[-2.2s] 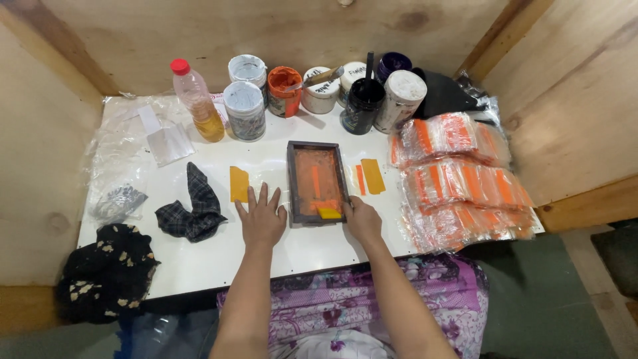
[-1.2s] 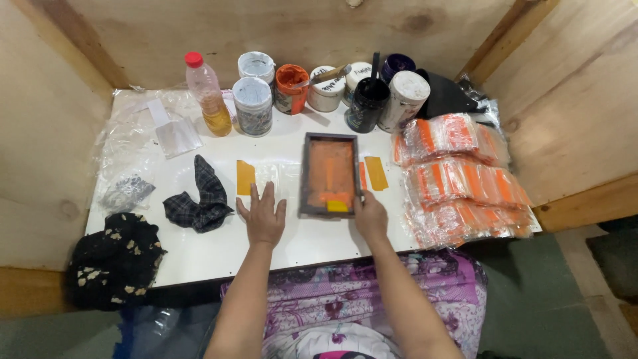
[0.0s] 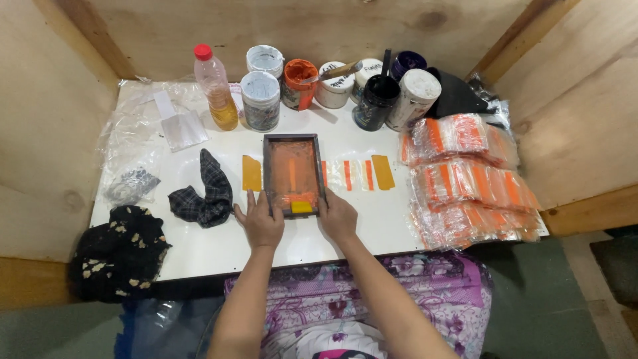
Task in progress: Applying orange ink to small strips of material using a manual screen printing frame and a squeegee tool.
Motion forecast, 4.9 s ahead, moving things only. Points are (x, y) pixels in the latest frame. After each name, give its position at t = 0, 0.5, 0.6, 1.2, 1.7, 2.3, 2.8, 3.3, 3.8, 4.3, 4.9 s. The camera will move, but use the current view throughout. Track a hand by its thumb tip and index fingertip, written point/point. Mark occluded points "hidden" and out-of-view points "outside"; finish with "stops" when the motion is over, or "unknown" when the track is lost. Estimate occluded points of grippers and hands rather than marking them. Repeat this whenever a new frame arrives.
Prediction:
dark wooden screen printing frame: (293, 176) (302, 175) (303, 175) (303, 178) (304, 179) (305, 178) (307, 178) (306, 177) (306, 177) (304, 175) (301, 174)
small yellow squeegee: (301, 206) (301, 206) (301, 206) (301, 206) (301, 206) (301, 206) (310, 211) (313, 201) (309, 164) (298, 186) (297, 155)
left hand: (273, 205)/(266, 193) (280, 204)/(275, 193) (281, 204)/(274, 194) (286, 206)/(282, 191) (298, 205)/(283, 190) (296, 206)/(283, 189) (300, 208)/(284, 191) (308, 209)/(285, 190) (310, 210)/(286, 190) (309, 208)/(284, 189) (307, 206)/(282, 187)
right hand: (320, 197)/(323, 193) (327, 198)/(331, 193) (327, 198)/(330, 193) (330, 201)/(332, 197) (331, 201)/(334, 194) (332, 201)/(335, 193) (313, 218)/(311, 209) (321, 203)/(317, 200) (316, 171)/(316, 165) (312, 197)/(309, 195) (308, 161)/(304, 158)

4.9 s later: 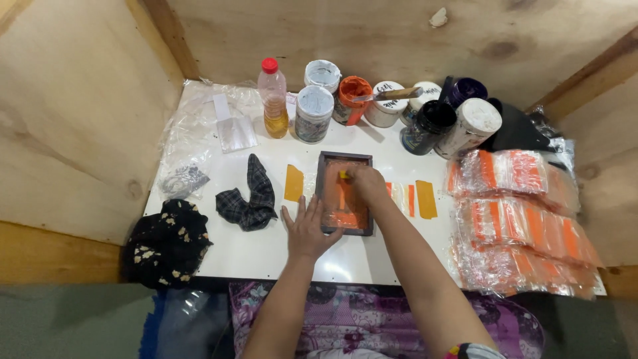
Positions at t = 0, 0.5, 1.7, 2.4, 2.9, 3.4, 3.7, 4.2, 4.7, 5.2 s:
small yellow squeegee: (344, 175) (347, 189) (351, 172) (345, 209) (352, 169) (344, 205) (353, 164) (352, 180) (345, 182) (347, 218)
right hand: (350, 178)/(346, 175) (349, 193)/(348, 189) (356, 177)/(355, 177) (345, 215)/(347, 212) (357, 174)/(351, 169) (348, 213)/(345, 208) (359, 170)/(356, 168) (355, 188)/(354, 185) (353, 190)/(349, 186) (356, 221)/(350, 218)

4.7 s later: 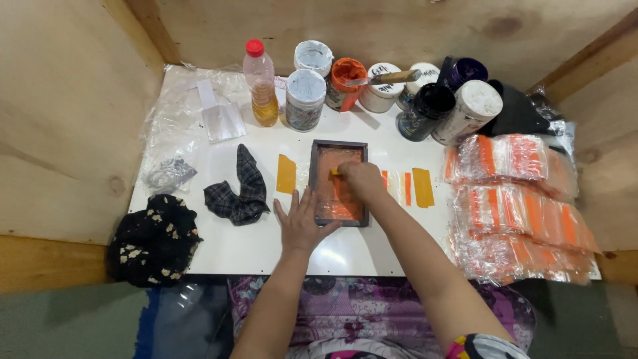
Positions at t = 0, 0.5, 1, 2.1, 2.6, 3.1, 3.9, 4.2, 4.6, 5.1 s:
dark wooden screen printing frame: (339, 182) (341, 184) (336, 181) (339, 181) (324, 173) (278, 173) (312, 180) stops
small yellow squeegee: (336, 172) (339, 210) (345, 226) stops
dark plaid cloth: (239, 194) (239, 194) (239, 194) (239, 194) (239, 194) (215, 188) (220, 190) stops
left hand: (344, 219)/(316, 193) (346, 220)/(318, 193) (308, 202)/(300, 196) (315, 191)/(307, 184) (299, 186)/(292, 180) (253, 187)/(248, 183) (286, 188)/(280, 181) (285, 189)/(278, 183) (287, 189)/(279, 182) (274, 190)/(268, 181)
right hand: (346, 178)/(341, 173) (349, 209)/(343, 207) (342, 219)/(346, 206) (373, 206)/(372, 200) (372, 207)/(372, 201) (372, 204)/(380, 195) (371, 207)/(379, 200) (371, 207)/(380, 200) (370, 207)/(380, 200) (405, 207)/(405, 202)

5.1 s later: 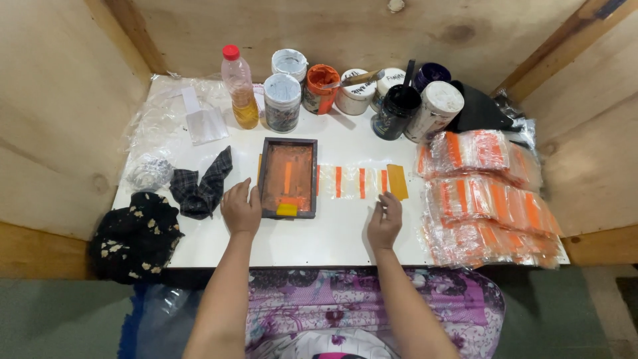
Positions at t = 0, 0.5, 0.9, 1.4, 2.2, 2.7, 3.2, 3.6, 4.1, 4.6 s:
small yellow squeegee: (287, 209) (290, 210) (284, 207) (288, 200) (300, 179) (289, 193) (290, 170) (287, 200) (292, 165) (295, 154)
left hand: (254, 188)/(249, 181) (280, 204)/(259, 187) (274, 202)/(265, 189) (293, 216)/(263, 190) stops
right hand: (381, 203)/(380, 197) (297, 217)/(299, 204) (286, 209)/(292, 214) (292, 205)/(290, 198) (301, 181)/(304, 177) (291, 198)/(291, 193) (293, 181)/(294, 176) (294, 207)/(293, 202) (292, 171)/(293, 168) (299, 159)/(299, 156)

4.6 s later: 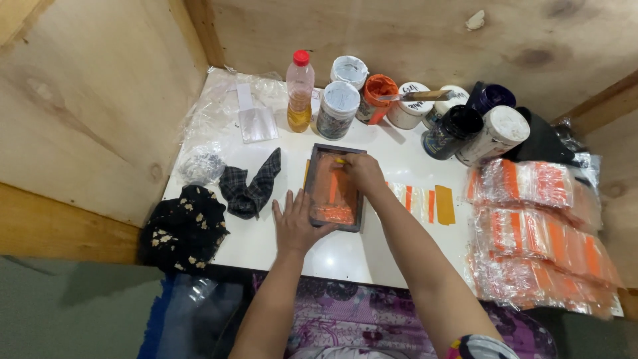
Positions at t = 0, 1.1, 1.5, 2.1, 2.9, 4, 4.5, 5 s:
small yellow squeegee: (340, 161) (323, 200) (326, 196) (340, 186) (330, 167) (322, 218) (327, 221) (327, 221)
left hand: (341, 226)/(307, 194) (336, 222)/(304, 191) (336, 221)/(305, 192) (340, 226)/(306, 194) (338, 226)/(306, 195) (330, 234)/(316, 191) (303, 182)/(287, 175) (319, 188)/(304, 175)
right hand: (344, 166)/(344, 163) (329, 216)/(330, 206) (331, 201)/(328, 196) (342, 194)/(346, 189) (331, 173)/(332, 172) (324, 220)/(325, 211) (369, 212)/(374, 201) (378, 218)/(373, 207)

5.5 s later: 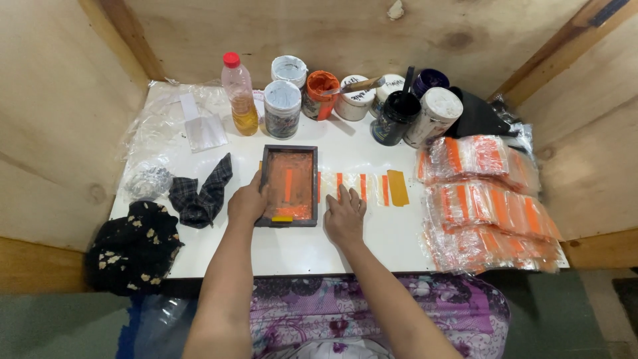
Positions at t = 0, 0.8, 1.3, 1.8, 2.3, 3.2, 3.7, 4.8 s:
dark wooden screen printing frame: (288, 185) (286, 184) (262, 181) (228, 184) (223, 186) stops
dark plaid cloth: (199, 195) (199, 195) (193, 195) (167, 192) (168, 197) stops
left hand: (268, 186)/(258, 174) (265, 186)/(255, 175) (238, 187)/(230, 176) (203, 188)/(195, 179) (254, 190)/(259, 185) (279, 216)/(275, 203) (283, 216)/(274, 203) (282, 216)/(279, 200)
right hand: (333, 211)/(328, 200) (331, 209)/(326, 199) (330, 209)/(325, 198) (336, 207)/(335, 195) (392, 203)/(392, 197) (387, 207)/(387, 204) (378, 214)/(374, 212) (364, 210)/(371, 204)

